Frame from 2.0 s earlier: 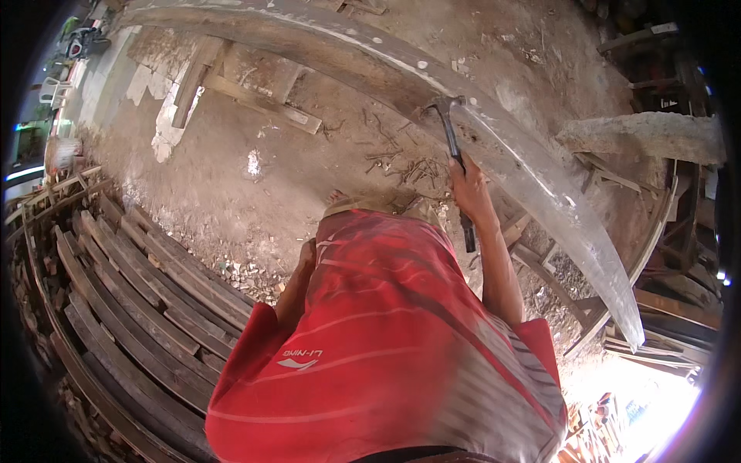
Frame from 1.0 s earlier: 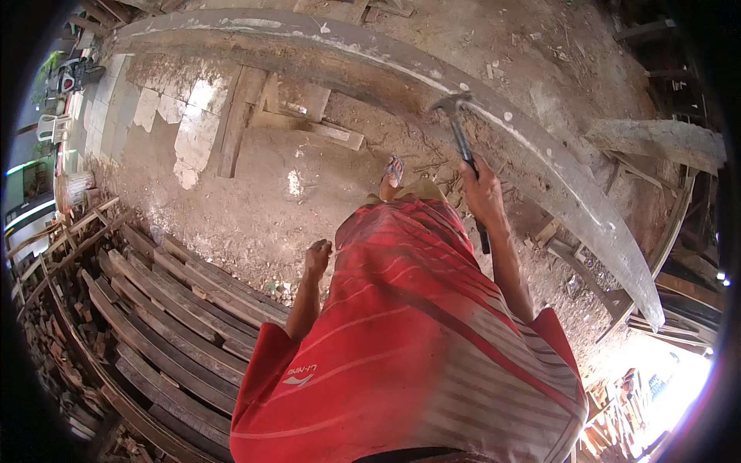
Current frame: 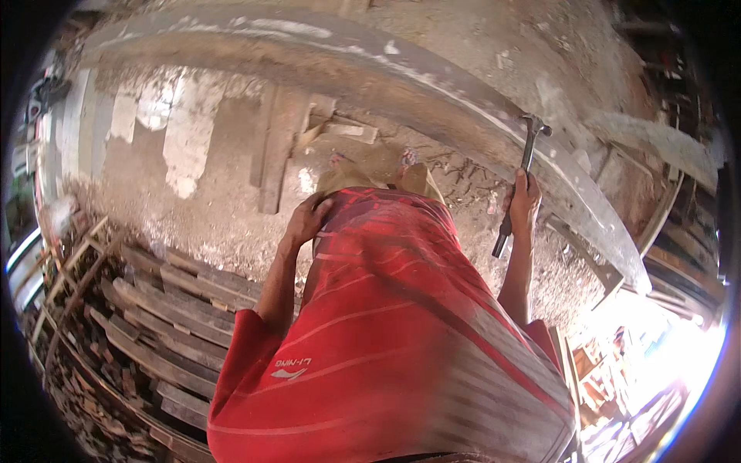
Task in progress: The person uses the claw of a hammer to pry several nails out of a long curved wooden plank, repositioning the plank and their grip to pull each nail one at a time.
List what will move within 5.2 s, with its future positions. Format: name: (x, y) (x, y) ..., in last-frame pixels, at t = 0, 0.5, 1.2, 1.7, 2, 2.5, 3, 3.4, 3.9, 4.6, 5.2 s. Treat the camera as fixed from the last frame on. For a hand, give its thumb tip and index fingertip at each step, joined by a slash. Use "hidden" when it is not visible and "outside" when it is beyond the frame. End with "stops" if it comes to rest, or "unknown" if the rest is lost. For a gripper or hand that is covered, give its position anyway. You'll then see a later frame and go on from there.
claw hammer with black handle: (522, 174) (356, 112) (301, 89) (227, 71) (232, 92) (192, 69) (146, 61) (130, 62) (132, 60) (113, 92) (104, 107)
long curved wooden plank: (388, 81) (388, 81) (388, 81) (388, 81) (388, 81) (388, 81) (388, 81) (388, 81) (388, 81) (151, 48) (151, 42)
left hand: (329, 202)/(325, 196) (304, 199)/(303, 196) (242, 237)/(245, 235) (192, 232)/(197, 232) (196, 231)/(203, 232) (145, 166)/(152, 169) (106, 71)/(104, 70) (116, 67)/(117, 68) (105, 74)/(109, 79) (108, 59)/(117, 57) (110, 57)/(119, 55)
right hand: (519, 171)/(511, 178) (365, 133)/(365, 113) (304, 103)/(313, 82) (226, 84)/(236, 66) (229, 106)/(241, 87) (187, 82)/(202, 66) (141, 72)/(155, 57) (123, 74)/(138, 62) (124, 74)/(138, 67) (108, 103)/(117, 91) (102, 112)/(109, 100)

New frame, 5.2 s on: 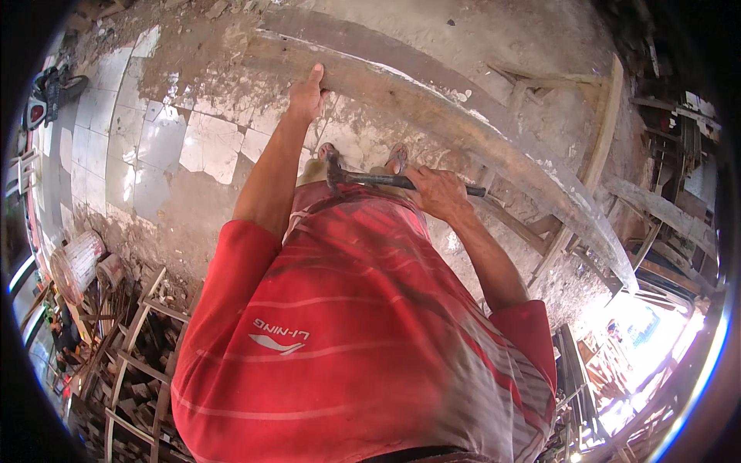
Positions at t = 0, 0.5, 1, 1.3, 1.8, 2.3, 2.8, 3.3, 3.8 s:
claw hammer with black handle: (394, 181) (545, 133) (479, 180) (451, 191) (406, 179) (402, 166) (444, 56) (475, 67) (480, 126)
long curved wooden plank: (463, 118) (457, 116) (459, 129) (456, 129) (456, 114) (463, 124) (458, 133) (482, 152) (489, 134)
left hand: (318, 67)/(320, 68) (321, 68)/(321, 70) (312, 69)/(313, 72) (310, 64)/(315, 70) (314, 62)/(322, 73) (315, 73)/(322, 80) (314, 76)/(321, 83) (314, 79)/(322, 90) (335, 84)/(341, 93)
right hand: (407, 193)/(416, 177) (540, 121)/(519, 116) (475, 160)/(469, 156) (454, 172)/(444, 166) (414, 161)/(413, 153) (405, 116)/(394, 118) (426, 41)/(419, 57) (485, 37)/(477, 45) (462, 123)/(465, 135)

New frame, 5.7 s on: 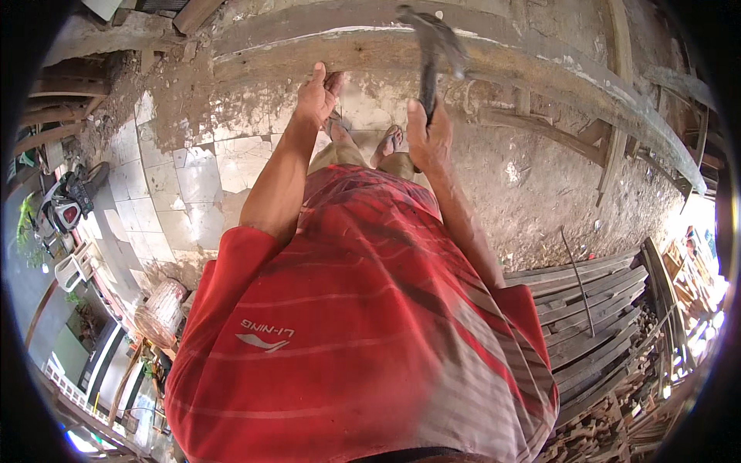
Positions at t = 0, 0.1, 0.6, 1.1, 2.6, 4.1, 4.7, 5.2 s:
claw hammer with black handle: (428, 83) (397, 97) (403, 90) (391, 87) (390, 103) (272, 47) (290, 67) (293, 67)
long curved wooden plank: (480, 56) (477, 49) (471, 42) (469, 41) (475, 47) (390, 27) (399, 26) (403, 25)
left hand: (319, 65)/(329, 66) (319, 65)/(326, 65) (322, 65)/(329, 67) (325, 66)/(331, 69) (318, 67)/(328, 69) (236, 74)/(256, 63) stops
right hand: (411, 102)/(413, 113) (393, 104)/(406, 111) (397, 98)/(415, 105) (389, 99)/(411, 98) (392, 112)/(408, 111) (269, 73)/(286, 61) (297, 78)/(312, 67) (299, 77)/(316, 68)

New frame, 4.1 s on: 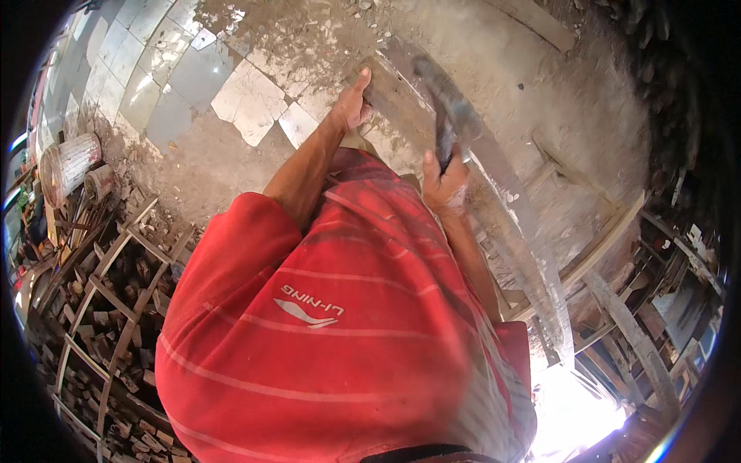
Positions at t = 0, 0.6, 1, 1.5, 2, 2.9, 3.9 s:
claw hammer with black handle: (443, 133) (420, 137) (419, 136) (415, 133) (411, 136) (409, 164) (440, 233)
long curved wooden plank: (492, 179) (496, 185) (498, 186) (499, 191) (490, 193) (492, 200) (517, 239)
left hand: (366, 71)/(384, 77) (365, 69)/(383, 74) (365, 70)/(384, 76) (363, 70)/(380, 76) (359, 72)/(374, 79) (323, 74)/(325, 68) (434, 117)/(446, 98)
right hand: (424, 151)/(437, 149) (418, 153)/(431, 154) (418, 152)/(430, 153) (410, 147)/(421, 152) (404, 153)/(414, 159) (403, 175)/(408, 174) (433, 233)/(419, 234)

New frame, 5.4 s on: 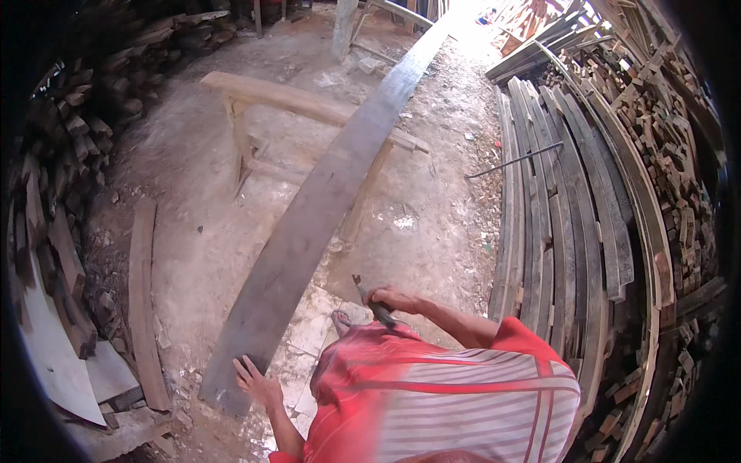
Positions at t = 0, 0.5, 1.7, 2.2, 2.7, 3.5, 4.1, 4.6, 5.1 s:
claw hammer with black handle: (375, 304) (301, 308) (172, 409) (183, 402) (207, 314) (214, 284) (275, 250) (333, 217) (369, 162)
long curved wooden plank: (338, 174) (263, 301) (242, 364) (241, 348) (237, 328) (291, 259) (311, 230) (311, 218) (311, 218)
rusty nail: hidden hidden hidden (200, 427) (211, 343) hidden hidden hidden hidden
rusty nail: hidden hidden hidden hidden hidden (218, 336) (242, 296) hidden hidden
left hand: (265, 375)/(239, 357) (238, 387)/(215, 392) (247, 389)/(222, 395) (232, 378)/(213, 382) (213, 352)/(209, 349) (240, 325)/(241, 325) (247, 300)/(250, 299) (270, 326)/(274, 322) (302, 263)/(310, 269)
right hand: (373, 299)/(362, 300) (303, 315)/(296, 304) (173, 422)/(178, 415) (150, 383)/(167, 387) (175, 243)/(196, 257) (187, 225)/(207, 234) (310, 186)/(312, 205) (370, 161)/(370, 183) (376, 147)/(378, 160)

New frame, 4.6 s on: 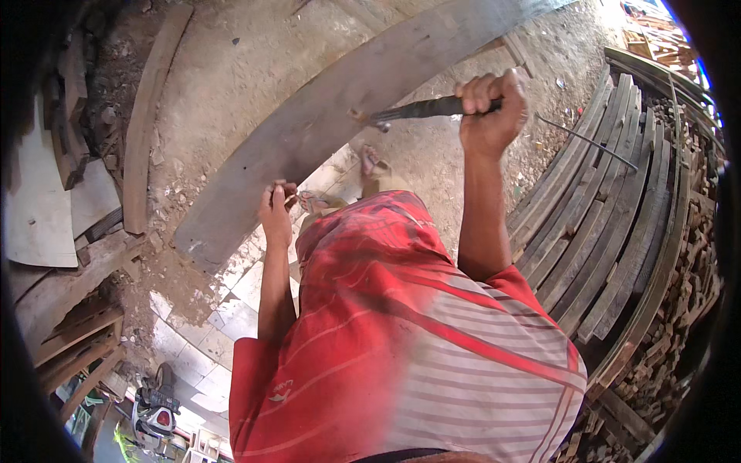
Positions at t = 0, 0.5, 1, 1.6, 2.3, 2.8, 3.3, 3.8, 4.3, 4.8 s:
claw hammer with black handle: (426, 109) (494, 66) (527, 101) (526, 112) (555, 106) (553, 112) (556, 103) (544, 100) (541, 108) (543, 114)
long curved wooden plank: (365, 83) (365, 83) (406, 53) (430, 49) (449, 24) (449, 24) (444, 31) (441, 27) (422, 12) (413, 8)
left hand: (279, 186)/(284, 182) (347, 128)/(352, 137) (405, 37)/(384, 42) (415, 51)/(393, 52) (541, 71)/(531, 66) (437, 69)/(426, 35) (404, 85)/(404, 48) (416, 65)/(405, 37) (397, 31)/(386, 29) (388, 20)/(372, 17)
right hand: (513, 76)/(496, 99) (511, 56)/(503, 70) (532, 86)/(534, 102) (515, 97)/(520, 109) (551, 92)/(555, 103) (544, 101)/(551, 109) (545, 94)/(552, 101) (529, 94)/(536, 102) (525, 100)/(531, 109) (528, 104)/(531, 113)

